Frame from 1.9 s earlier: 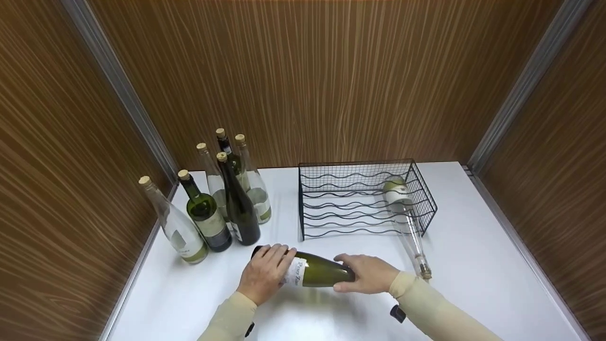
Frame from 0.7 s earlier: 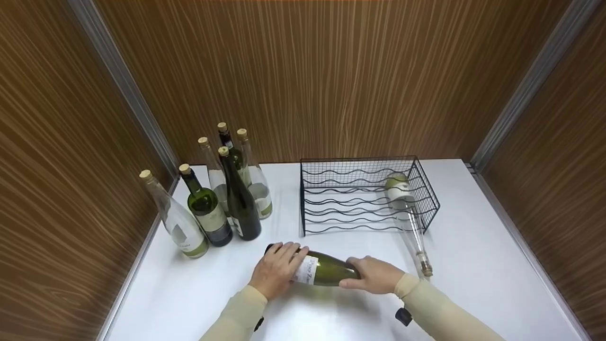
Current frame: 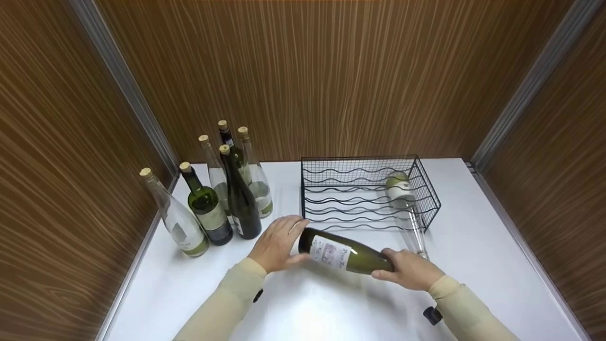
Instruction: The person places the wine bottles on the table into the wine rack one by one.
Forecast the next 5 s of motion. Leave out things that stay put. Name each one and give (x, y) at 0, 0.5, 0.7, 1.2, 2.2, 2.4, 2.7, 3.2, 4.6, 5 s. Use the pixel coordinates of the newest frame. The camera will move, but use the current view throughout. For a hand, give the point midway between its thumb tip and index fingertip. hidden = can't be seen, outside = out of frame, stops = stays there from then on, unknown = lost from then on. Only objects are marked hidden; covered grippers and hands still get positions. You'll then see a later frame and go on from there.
dark green wine bottle with white label: (360, 259) (369, 247) (371, 242) (373, 228) (381, 220) stops
left hand: (315, 236) (334, 206) (341, 202) (344, 201) (339, 203) stops
right hand: (381, 266) (389, 257) (389, 253) (389, 245) (390, 234) (388, 231) (387, 227) (385, 230) (388, 234) (388, 233)

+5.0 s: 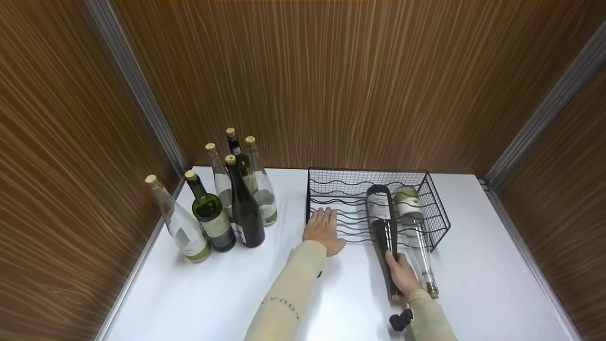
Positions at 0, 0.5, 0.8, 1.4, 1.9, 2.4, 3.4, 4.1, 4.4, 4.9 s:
right hand: (394, 250) (396, 249) (395, 253) (395, 253) (394, 253) (394, 253) (411, 246) (448, 240) (460, 231) (457, 207)

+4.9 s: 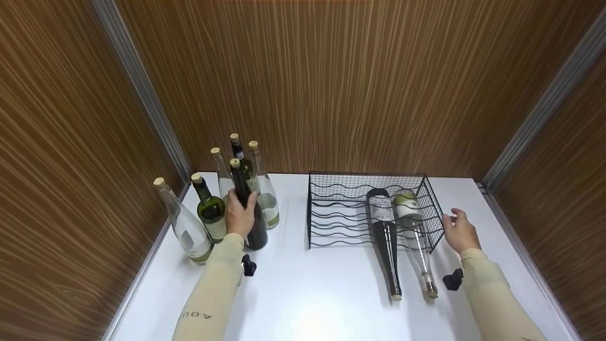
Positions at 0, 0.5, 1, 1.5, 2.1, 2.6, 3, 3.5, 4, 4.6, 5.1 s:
dark green wine bottle with white label: (248, 207) (250, 210) (252, 213) (257, 221) (267, 232) (291, 244) (304, 250) (327, 255) (328, 257) (327, 256) (321, 259)
left hand: (253, 188) (253, 190) (255, 195) (261, 202) (274, 214) (300, 228) (314, 234) (338, 241) (339, 255) (335, 269) (329, 272)
right hand: (454, 208) (442, 213) (442, 214) (443, 214) (443, 214) (443, 214) (443, 214) (443, 214) (443, 214) (464, 215) (468, 207)

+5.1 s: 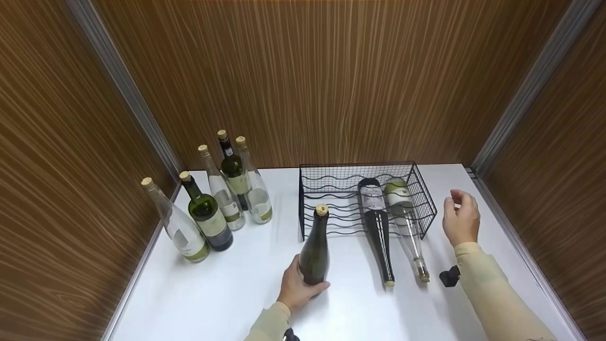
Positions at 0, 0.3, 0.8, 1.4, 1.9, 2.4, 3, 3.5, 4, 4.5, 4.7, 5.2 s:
dark green wine bottle with white label: (315, 251) (319, 254) (328, 263) (328, 259) (322, 265) (323, 278) (324, 283) (333, 284) (350, 275) (364, 260) (362, 255) (356, 251)
left hand: (323, 263) (319, 267) (315, 273) (307, 271) (305, 277) (306, 285) (307, 289) (314, 266) (307, 209) (308, 201) (308, 202) (305, 206)
right hand: (455, 192) (458, 190) (454, 185) (409, 197) (344, 258) (332, 274) (335, 280) (345, 280) (363, 275) (374, 263) (373, 260) (366, 258)

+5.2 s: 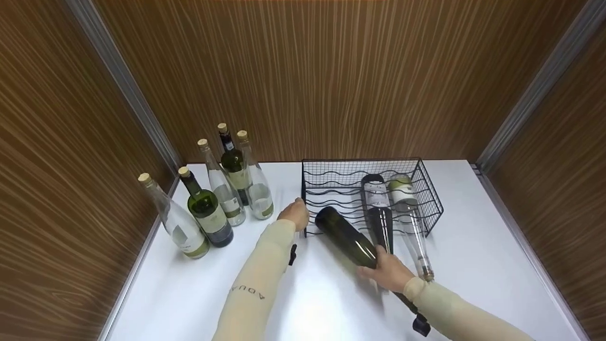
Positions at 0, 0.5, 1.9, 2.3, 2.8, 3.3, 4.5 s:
dark green wine bottle with white label: (360, 249) (355, 241) (352, 229) (350, 222) stops
right hand: (369, 256) (364, 247) (355, 229) (356, 223) (354, 232) stops

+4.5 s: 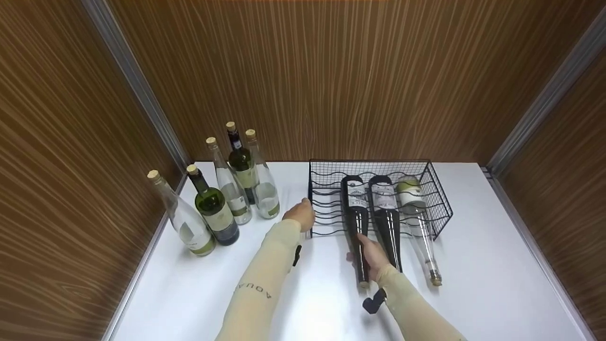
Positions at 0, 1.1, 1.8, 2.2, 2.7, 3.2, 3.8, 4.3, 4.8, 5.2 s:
left hand: (314, 203) (314, 203) (315, 203) (315, 202) (315, 203) (317, 203) (316, 214) (298, 224) (271, 239) (232, 250)
right hand: (359, 236) (360, 236) (361, 235) (371, 232) (393, 208) (447, 187) (455, 196) (448, 202) stops

